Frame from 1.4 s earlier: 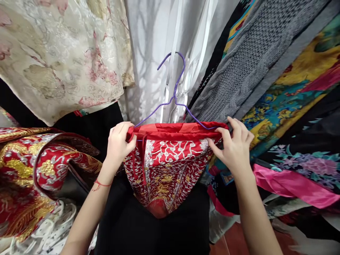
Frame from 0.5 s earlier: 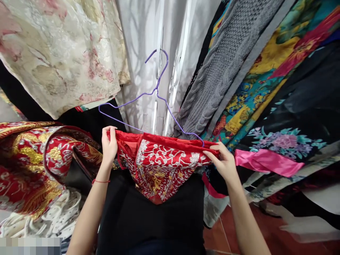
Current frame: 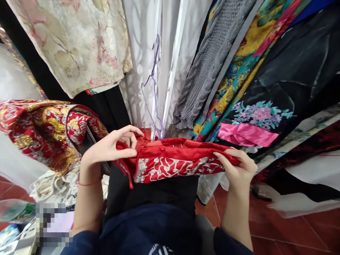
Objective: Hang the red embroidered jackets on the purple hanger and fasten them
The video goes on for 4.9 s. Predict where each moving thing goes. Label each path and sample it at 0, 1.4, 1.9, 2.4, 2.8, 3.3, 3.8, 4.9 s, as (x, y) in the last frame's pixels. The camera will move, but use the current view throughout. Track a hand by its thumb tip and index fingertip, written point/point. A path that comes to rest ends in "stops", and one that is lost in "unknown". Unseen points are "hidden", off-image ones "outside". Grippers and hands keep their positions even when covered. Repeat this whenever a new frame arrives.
red embroidered skirt with waist ties: (178, 159) (114, 177) (127, 134) (46, 71) outside (7, 156) outside (147, 149)
left hand: (140, 149)/(142, 135) (97, 151)/(116, 140) (104, 118)/(103, 111) outside outside outside unknown

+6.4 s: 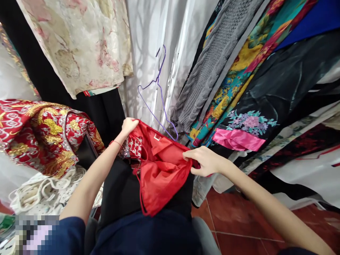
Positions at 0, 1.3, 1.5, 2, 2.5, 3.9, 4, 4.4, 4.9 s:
red embroidered skirt with waist ties: (158, 164) (161, 139) (159, 139) (159, 140) (157, 133) (149, 134) (147, 133) (147, 128) (149, 128)
left hand: (137, 124)/(137, 126) (145, 111)/(142, 114) (142, 113)/(139, 116) (143, 116)/(140, 119) (143, 117)/(140, 120) (105, 100)/(104, 103) (97, 95)/(97, 98) (118, 88)/(116, 98) (117, 96)/(113, 104)
right hand: (190, 167)/(187, 164) (193, 127)/(190, 131) (190, 132)/(191, 135) (190, 125)/(189, 129) (178, 87)/(177, 95) (171, 102)/(172, 107) (171, 102)/(172, 107) (177, 105)/(174, 100) (173, 115)/(169, 115)

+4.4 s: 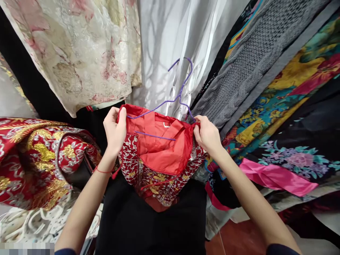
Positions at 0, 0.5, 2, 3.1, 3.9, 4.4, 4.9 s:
red embroidered skirt with waist ties: (158, 156) (161, 157) (158, 159) (166, 156) stops
left hand: (126, 108)/(122, 120) (124, 116)/(119, 125) (124, 112)/(130, 117) (145, 153)/(144, 156) (145, 152)/(143, 154) (144, 148)/(143, 150) (143, 147)/(143, 149)
right hand: (196, 126)/(191, 120) (191, 139)/(185, 138) (139, 117)/(138, 119) (129, 118)/(140, 118) (132, 119)/(142, 118) stops

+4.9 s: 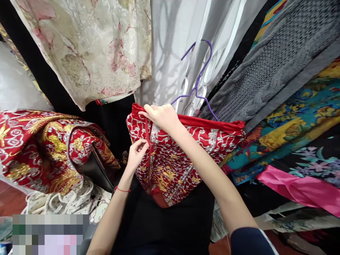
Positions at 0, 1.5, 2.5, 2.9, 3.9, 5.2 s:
red embroidered skirt with waist ties: (174, 156) (172, 157) (174, 155) (168, 159) (174, 150) (175, 151)
left hand: (150, 144)/(149, 146) (147, 134)/(147, 139) (146, 145)/(144, 143) (149, 146)/(146, 151) (136, 153)/(141, 147) (142, 135)/(141, 127)
right hand: (140, 113)/(148, 113) (155, 125)/(148, 120) (144, 141)/(143, 142) (151, 120)/(147, 121) (150, 139)/(150, 141) (150, 141)/(144, 134)

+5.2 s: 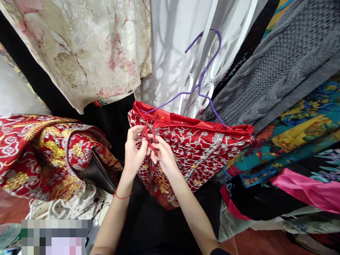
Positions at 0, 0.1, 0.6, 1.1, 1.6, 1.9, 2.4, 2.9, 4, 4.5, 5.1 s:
left hand: (145, 138)/(143, 129) (145, 139)/(142, 129) (151, 141)/(150, 138) (130, 84)/(139, 91) (154, 183)/(172, 166) (152, 144)/(155, 143) (154, 120)/(153, 123) (142, 129)/(147, 131) (138, 116)/(139, 117) (128, 110)/(129, 111) (141, 106)/(139, 110)
right hand: (153, 144)/(146, 137) (153, 144)/(145, 138) (153, 143)/(149, 143) (152, 141)/(151, 145) (158, 122)/(151, 130) (155, 114)/(153, 123) (158, 113)/(158, 123) (163, 116)/(164, 130) (168, 119)/(164, 120) (181, 121)/(175, 122) (243, 128)/(239, 131)

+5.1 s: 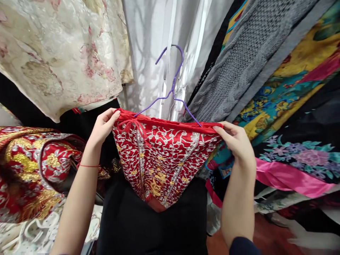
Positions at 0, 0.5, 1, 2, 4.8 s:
red embroidered skirt with waist ties: (162, 156) (162, 149) (155, 145) (159, 151) (148, 170)
red and gold embroidered jacket: (35, 170) (35, 170) (35, 170) (35, 170) (102, 155)
left hand: (122, 112)/(122, 116) (114, 105)/(114, 117) (114, 109)/(113, 124) (115, 129)/(110, 123) (78, 153)/(68, 162)
right hand: (212, 127)/(211, 130) (217, 107)/(215, 124) (207, 111)/(208, 126) (204, 113)/(212, 116) (115, 89)/(114, 85)

